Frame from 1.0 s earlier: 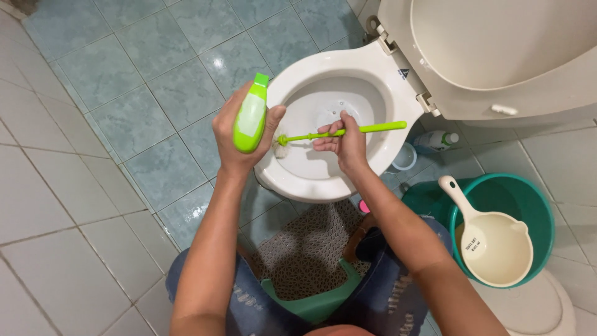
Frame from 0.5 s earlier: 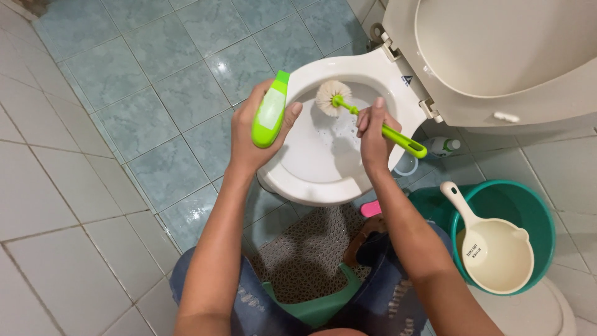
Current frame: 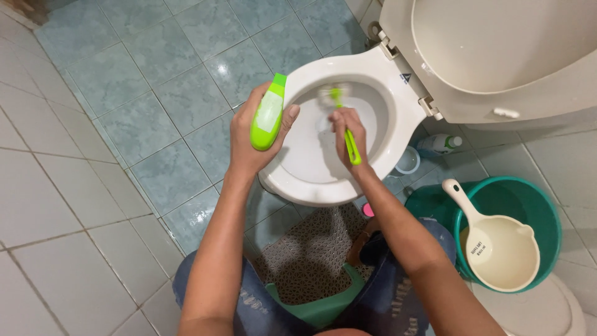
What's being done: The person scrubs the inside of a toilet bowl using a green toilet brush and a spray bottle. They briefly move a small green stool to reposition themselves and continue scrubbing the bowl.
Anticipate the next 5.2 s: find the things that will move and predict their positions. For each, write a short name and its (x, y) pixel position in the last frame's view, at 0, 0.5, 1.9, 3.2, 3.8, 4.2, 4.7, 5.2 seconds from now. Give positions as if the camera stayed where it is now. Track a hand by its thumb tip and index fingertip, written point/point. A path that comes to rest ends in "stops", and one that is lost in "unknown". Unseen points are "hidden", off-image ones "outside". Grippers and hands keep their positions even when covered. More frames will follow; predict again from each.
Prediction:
green toilet brush: (345, 126) (334, 130) (300, 179) (334, 131) (321, 161) (331, 157) (333, 155) (316, 168)
left hand: (294, 108)/(279, 87) (295, 108)/(280, 88) (299, 110)/(283, 89) (301, 114)/(287, 94) stops
right hand: (338, 112)/(330, 121) (324, 129)/(326, 130) (282, 168)/(287, 179) (328, 124)/(331, 121) (305, 161)/(310, 174) (315, 167)/(324, 163) (306, 157)/(322, 160) (289, 175)/(307, 175)

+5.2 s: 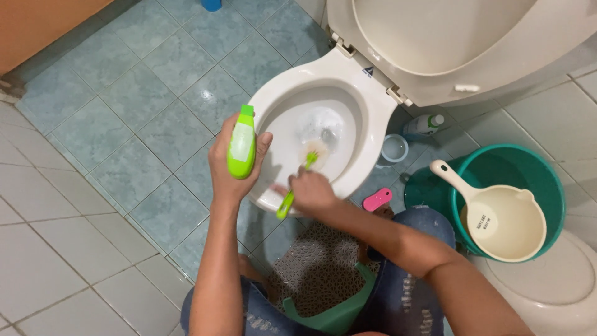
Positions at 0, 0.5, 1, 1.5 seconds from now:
green toilet brush: (300, 178) (282, 218) (285, 166) (288, 171)
right hand: (276, 191)/(294, 187) (264, 218)/(273, 218) (274, 174)/(278, 173) (273, 172)/(281, 182)

